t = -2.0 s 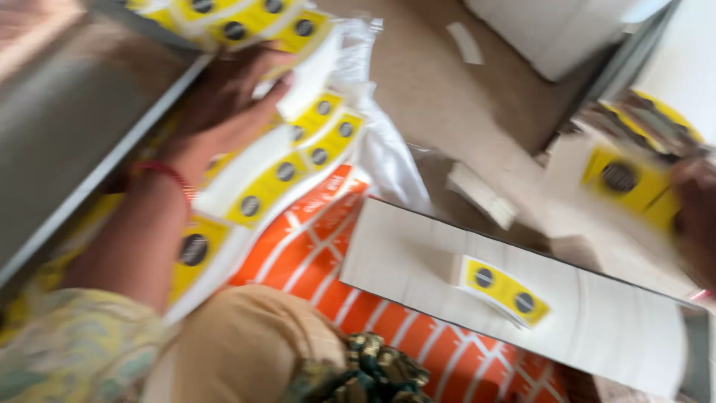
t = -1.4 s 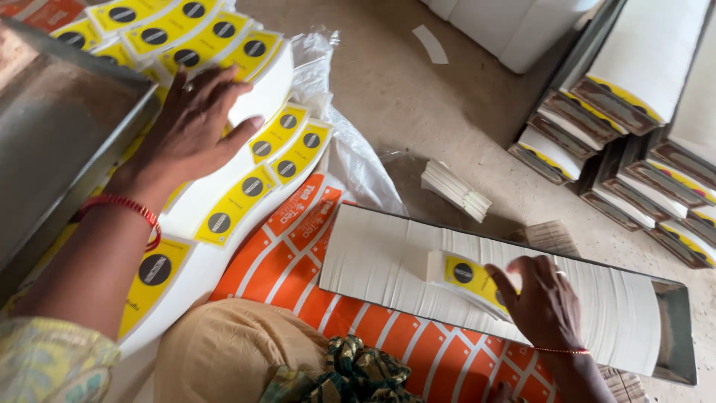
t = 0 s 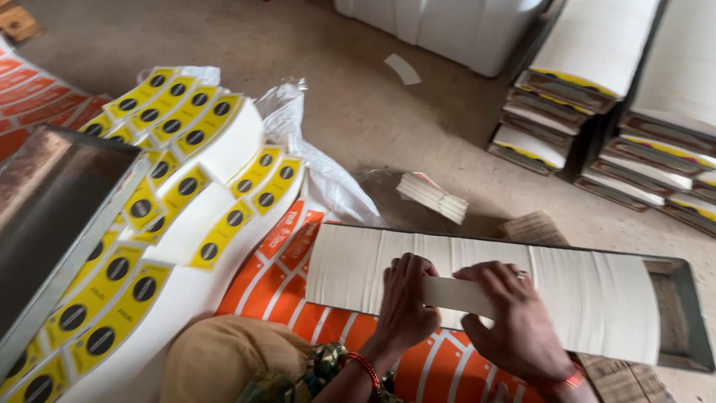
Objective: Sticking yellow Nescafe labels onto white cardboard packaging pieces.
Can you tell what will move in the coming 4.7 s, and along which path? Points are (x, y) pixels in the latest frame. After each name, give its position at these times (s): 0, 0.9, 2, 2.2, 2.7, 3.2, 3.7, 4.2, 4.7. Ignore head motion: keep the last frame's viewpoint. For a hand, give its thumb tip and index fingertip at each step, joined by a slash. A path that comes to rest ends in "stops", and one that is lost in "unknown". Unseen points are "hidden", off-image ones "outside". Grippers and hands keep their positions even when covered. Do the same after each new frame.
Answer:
stack of yellow Nescafe labels: (456, 294) (467, 283) (503, 261) (689, 269) (659, 289) hidden hidden hidden hidden
left hand: (420, 302)/(430, 281) (439, 292)/(447, 271) (431, 293)/(445, 239) (356, 302)/(355, 269) (331, 306)/(325, 286) (329, 302)/(323, 284) (344, 272)/(332, 253) (360, 263)/(338, 234) (362, 259)/(340, 232)
right hand: (468, 316)/(457, 274) (487, 301)/(472, 269) (506, 286)/(520, 270) (662, 295)/(691, 297) (642, 309)/(670, 312) (649, 266)/(679, 254) (612, 262)/(632, 238) (587, 258)/(597, 236) (575, 259)/(591, 241)

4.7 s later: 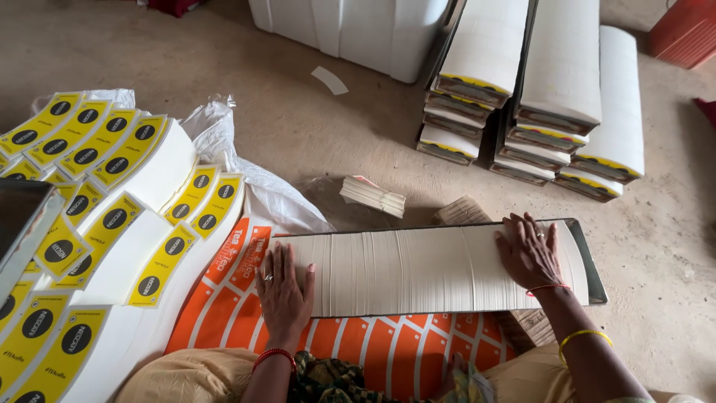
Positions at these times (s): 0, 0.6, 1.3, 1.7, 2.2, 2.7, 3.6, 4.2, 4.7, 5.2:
left hand: (312, 267)/(287, 244) (323, 262)/(297, 241) (332, 269)/(308, 242) (328, 279)/(307, 254) (183, 205)/(159, 159) (182, 208)/(172, 157) (179, 208)/(173, 159) (183, 206)/(175, 157) (180, 203)/(170, 157) (178, 206)/(170, 160)
right hand: (500, 234)/(511, 216) (431, 254)/(459, 220) (400, 259)/(431, 224) (429, 263)/(460, 232) (220, 254)/(228, 229) (208, 226)/(217, 219) (203, 228)/(211, 226) (188, 233)/(204, 228) (187, 235)/(208, 224) (208, 227)/(216, 203)

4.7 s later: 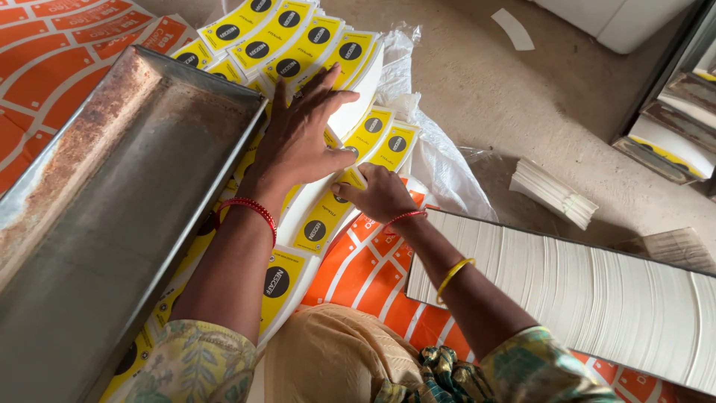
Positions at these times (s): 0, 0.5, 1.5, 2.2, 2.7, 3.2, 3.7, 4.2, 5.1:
stack of yellow Nescafe labels: hidden hidden hidden hidden hidden (289, 178) (288, 179) (290, 184) (265, 199)
left hand: (347, 153)/(351, 95) (346, 157)/(350, 99) (347, 154)/(353, 98) (346, 155)/(351, 97) (360, 132)/(349, 80) (291, 70)/(306, 55) (302, 99)/(313, 76) (297, 88)/(309, 69) (279, 75)/(297, 64)
right hand: (335, 189)/(351, 180) (356, 186)/(364, 159) (342, 181)/(357, 172) (334, 182)/(338, 178) (358, 178)/(371, 172) (325, 148)/(338, 144) (313, 132)/(331, 145) (302, 143)/(325, 155) (311, 135)/(318, 147)

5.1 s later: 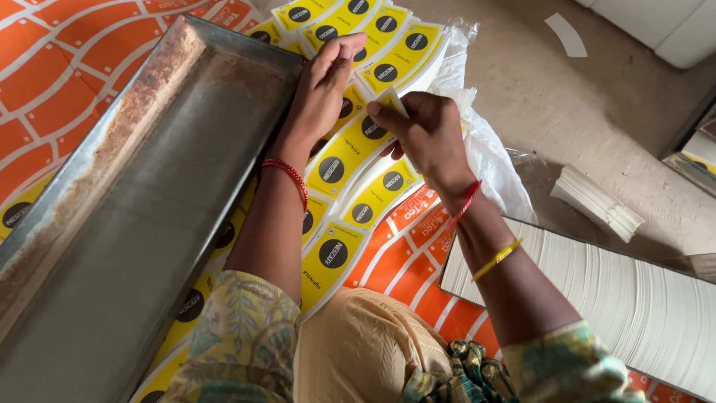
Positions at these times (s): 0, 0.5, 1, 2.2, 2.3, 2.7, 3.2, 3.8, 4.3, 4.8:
stack of yellow Nescafe labels: (354, 146) (610, 233) (582, 283) stops
small bunch of yellow Nescafe labels: hidden (347, 158) (347, 158) (346, 152) (347, 151) (338, 150) (349, 147) (349, 159) (644, 198) (589, 271)
left hand: (346, 48)/(363, 40) (346, 62)/(354, 51) (359, 138)/(369, 57) (367, 96)/(365, 64) (371, 97)/(368, 65) (363, 84)/(365, 57) (343, 58)/(362, 56) (340, 55)/(362, 55) (323, 55)/(343, 54) (337, 57)/(355, 53)
right hand: (373, 106)/(376, 120) (646, 215)/(639, 219) (556, 210)/(578, 194) (370, 121)/(383, 134) (367, 125)/(382, 139) (367, 129)/(374, 137) (343, 133)/(370, 128) (337, 171)/(370, 147) (667, 195)/(649, 184) (558, 247)/(576, 222)

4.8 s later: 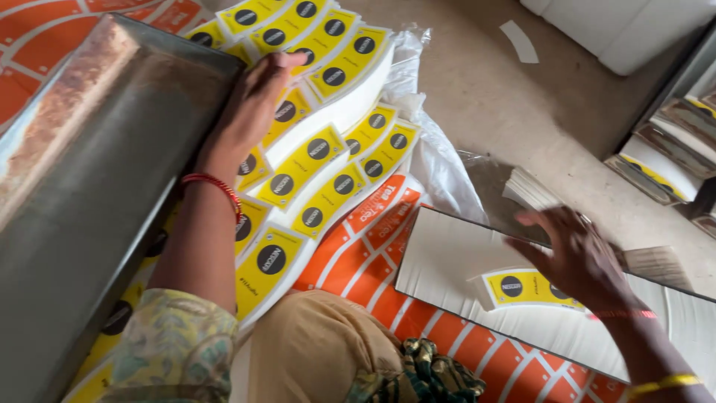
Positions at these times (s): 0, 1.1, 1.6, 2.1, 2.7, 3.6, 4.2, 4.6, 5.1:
stack of yellow Nescafe labels: (526, 293) (526, 293) (526, 293) (526, 293) (526, 293) (526, 293) (508, 281) (521, 284) (545, 312)
small bunch of yellow Nescafe labels: (300, 166) (293, 162) (283, 166) (283, 164) (278, 164) (418, 132) (512, 277) hidden hidden
left hand: (280, 63)/(302, 59) (318, 106)/(304, 63) (301, 93)/(302, 61) (284, 67)/(301, 60) (282, 67)/(299, 63) (262, 51)/(292, 56) (277, 67)/(286, 62) (434, 199)/(427, 155) (498, 329)/(482, 266)
right hand: (506, 250)/(523, 224) (320, 131)/(333, 145) (303, 142)/(334, 151) (282, 154)/(295, 125) (296, 173)/(311, 148) (471, 115)/(479, 115) (525, 254)/(541, 258) (520, 260)/(519, 259) (537, 320)/(523, 272)

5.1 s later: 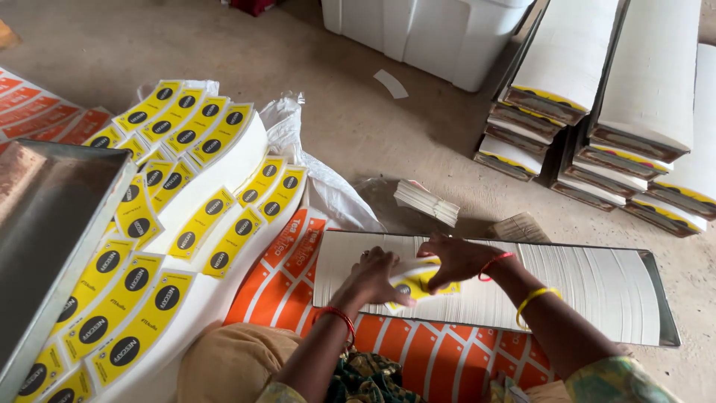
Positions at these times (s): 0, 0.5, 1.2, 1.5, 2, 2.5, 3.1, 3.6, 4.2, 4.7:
stack of yellow Nescafe labels: (423, 281) (427, 289) (454, 283) (451, 287) (423, 289) (439, 281) (453, 286) (557, 253) (688, 339) (679, 337)
left hand: (409, 309)/(393, 261) (392, 299)/(403, 274) (422, 302)/(429, 271) (415, 297)/(425, 271) (444, 302)/(423, 272) (430, 297)/(418, 272) (419, 286)/(427, 270) (440, 291)/(447, 244) (366, 342)/(367, 323) (360, 345)/(363, 326)
right hand: (433, 292)/(422, 257) (437, 310)/(441, 267) (466, 307)/(454, 259) (462, 307)/(450, 269) (429, 308)/(417, 251) (461, 297)/(494, 244) (449, 305)/(450, 268) (539, 285)/(563, 259) (683, 343)/(668, 348) (649, 331)/(699, 335)

